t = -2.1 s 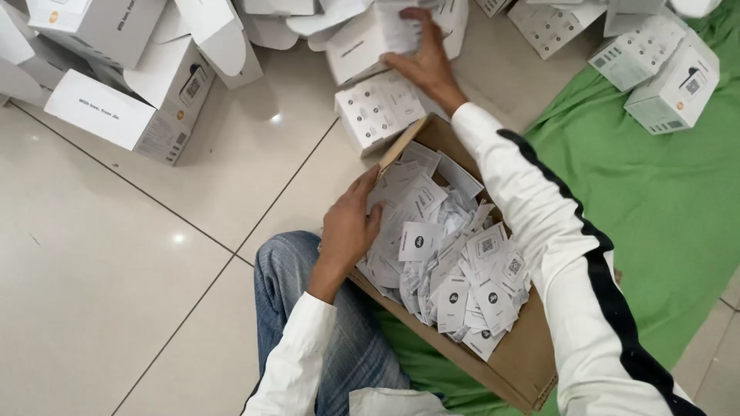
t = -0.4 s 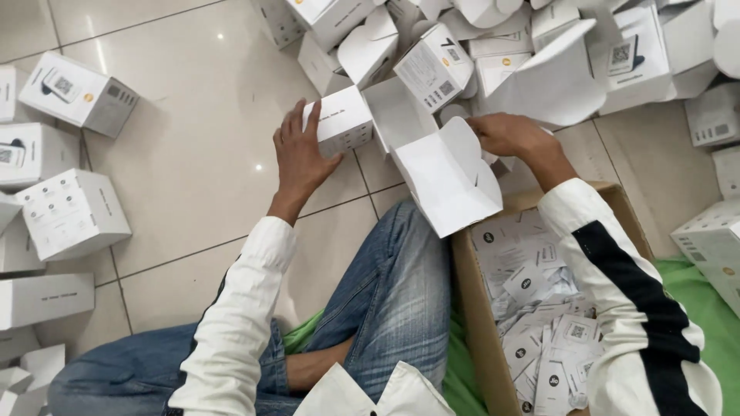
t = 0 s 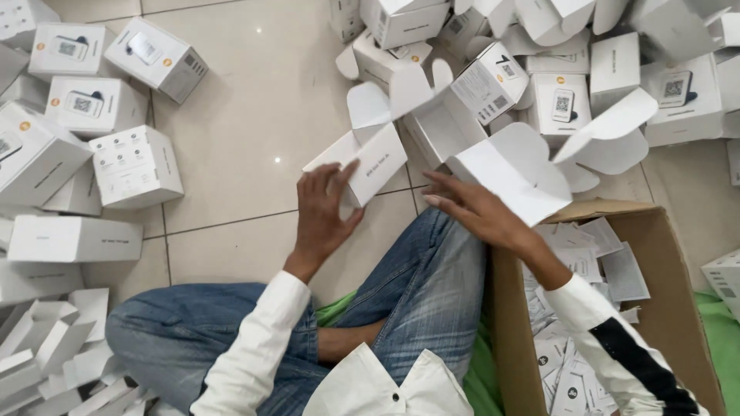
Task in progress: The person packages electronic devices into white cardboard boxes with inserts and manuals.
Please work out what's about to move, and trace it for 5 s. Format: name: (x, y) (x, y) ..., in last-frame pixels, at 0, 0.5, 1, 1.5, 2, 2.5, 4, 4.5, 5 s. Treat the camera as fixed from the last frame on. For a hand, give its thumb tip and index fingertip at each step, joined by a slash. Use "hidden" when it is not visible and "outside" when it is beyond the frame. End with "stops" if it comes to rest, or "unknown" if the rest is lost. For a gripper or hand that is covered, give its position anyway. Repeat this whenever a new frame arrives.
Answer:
white product box with lid: (361, 159) (314, 237) (298, 234) (287, 244) stops
small stack of paper manuals: hidden hidden hidden (572, 253) (587, 250) (575, 249) (579, 262) (562, 243) (585, 264)
left hand: (362, 209)/(353, 160) (336, 304)/(349, 270) (327, 299)/(327, 267) (549, 294)/(575, 282) (582, 245)/(590, 236) (587, 239)/(588, 231) (582, 228)/(597, 216) (569, 220)/(571, 215) (602, 260)/(603, 239)
right hand: (433, 205)/(426, 179) (335, 253)/(321, 218) (351, 268)/(345, 237) (639, 306)/(640, 290) (596, 308)/(600, 293) (574, 315)/(581, 303) (617, 280)/(617, 270) (602, 292)/(600, 283) (621, 273)/(649, 248)

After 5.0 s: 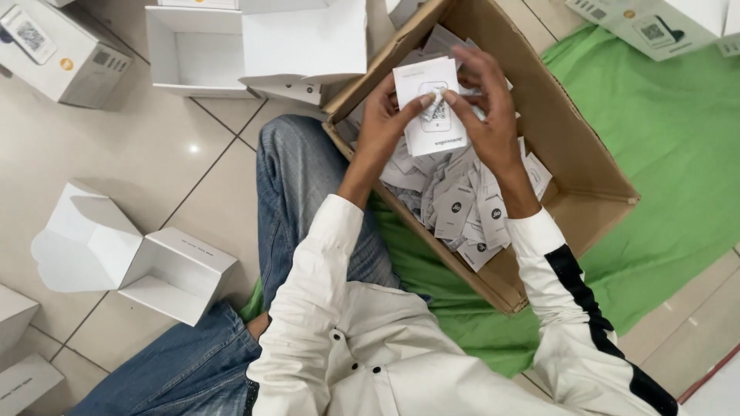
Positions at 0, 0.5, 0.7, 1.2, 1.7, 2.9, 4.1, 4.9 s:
small stack of paper manuals: (430, 106) (312, 239) (255, 279) (196, 297) (176, 294) (176, 294) (172, 269) (171, 276)
white cardboard insert with slot: hidden hidden hidden hidden hidden outside (91, 406) (97, 405)
left hand: (426, 97)/(423, 72) (292, 244)/(264, 215) (220, 305)/(189, 289) (161, 339)/(114, 338) outside outside (79, 415)/(54, 415) (85, 411)/(59, 411)
right hand: (442, 101)/(451, 55) (299, 256)/(293, 202) (242, 289)/(220, 246) (198, 309)/(175, 289) outside outside (206, 271)/(189, 273) (202, 280)/(190, 282)

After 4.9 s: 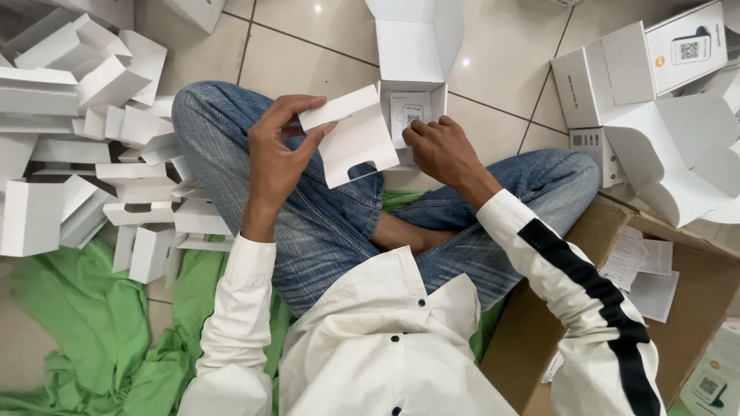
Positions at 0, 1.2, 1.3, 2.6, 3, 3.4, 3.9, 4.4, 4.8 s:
white cardboard insert with slot: (351, 136) (406, 123) (404, 124) (317, 158) stops
left hand: (328, 123)/(323, 100) (387, 111)/(391, 91) (389, 111)/(394, 92) outside unknown
right hand: (415, 146)/(410, 136) (432, 108)/(431, 90) (433, 107)/(430, 98) (159, 406)/(129, 413) (188, 358)/(169, 365) (178, 342)/(156, 349) (155, 341)/(122, 351) (147, 352)/(112, 364) (137, 374)/(103, 384)

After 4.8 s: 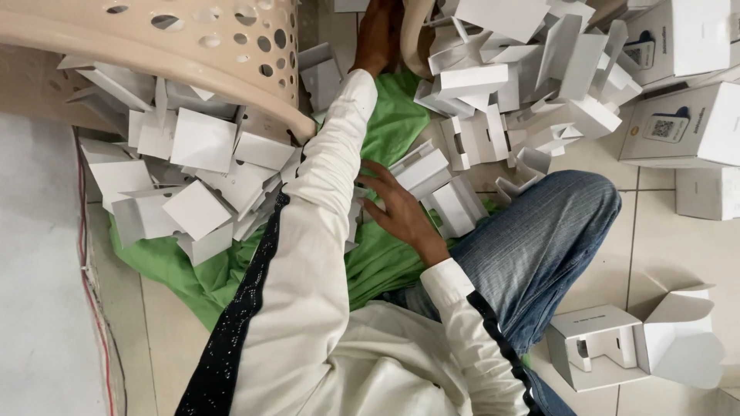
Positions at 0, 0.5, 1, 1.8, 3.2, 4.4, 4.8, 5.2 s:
white product box with lid: (608, 347) (608, 347) (608, 347) (608, 347) (608, 347) (608, 347) (608, 347) (591, 377)
folded white cardboard insert with printed icons: hidden (379, 158) (577, 304) outside outside outside outside outside
left hand: (386, 30)/(394, 0) (380, 162)/(378, 143) (572, 258)/(588, 251) outside/(679, 413) outside/(691, 414) (600, 408)/outside outside outside/(689, 380)
right hand: (365, 202)/(354, 174) (416, 171)/(430, 134) (571, 367)/(679, 333) outside outside outside outside outside

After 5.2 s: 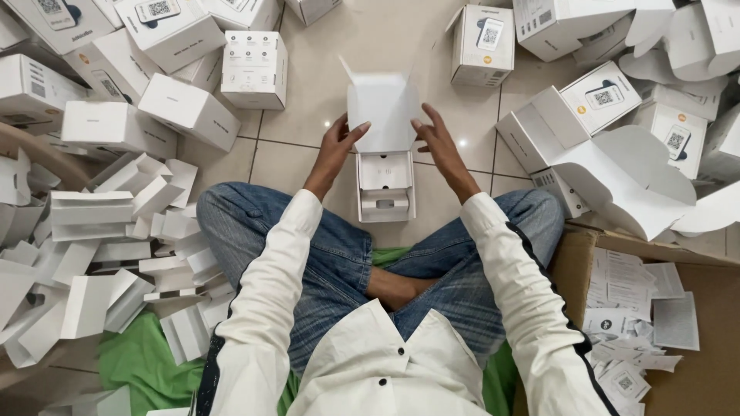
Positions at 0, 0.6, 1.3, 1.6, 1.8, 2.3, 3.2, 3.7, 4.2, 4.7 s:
white product box with lid: (384, 168) (383, 164) (384, 176) (379, 168) (381, 152) (381, 150) (378, 148) (374, 131) (330, 151) outside
left hand: (365, 128)/(350, 116) (373, 176)/(357, 126) (365, 193)/(351, 139) (342, 151)/(344, 151) (368, 141)/(357, 128) (368, 188)/(356, 169) (372, 177)/(353, 158) (366, 128)/(353, 111) (334, 164)/(328, 153) (37, 63)/outside
right hand: (413, 126)/(427, 108) (402, 169)/(406, 128) (409, 185)/(414, 140) (436, 146)/(421, 142) (414, 142)/(422, 117) (405, 189)/(415, 165) (400, 179)/(413, 144) (397, 126)/(410, 111) (383, 145)/(390, 145) (110, 50)/(94, 28)

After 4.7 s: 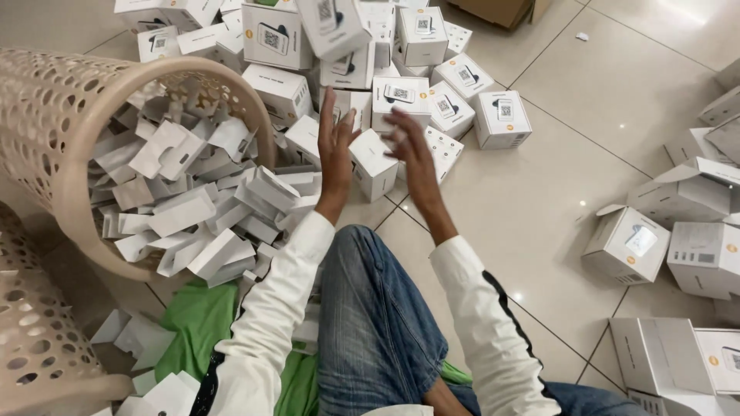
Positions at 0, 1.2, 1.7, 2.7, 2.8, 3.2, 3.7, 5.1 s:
white product box with wide rounded flaps: (661, 376) (690, 404) (673, 387) (509, 283) (511, 284) (500, 286) stops
left hand: (350, 116)/(331, 90) (687, 384)/(692, 348) (626, 332)/(661, 301) (475, 314)/(470, 287) (478, 318)/(470, 288) (583, 367)/(598, 325) outside outside
right hand: (403, 136)/(395, 115) outside outside (523, 329)/(535, 311) (526, 333)/(537, 314) outside outside outside

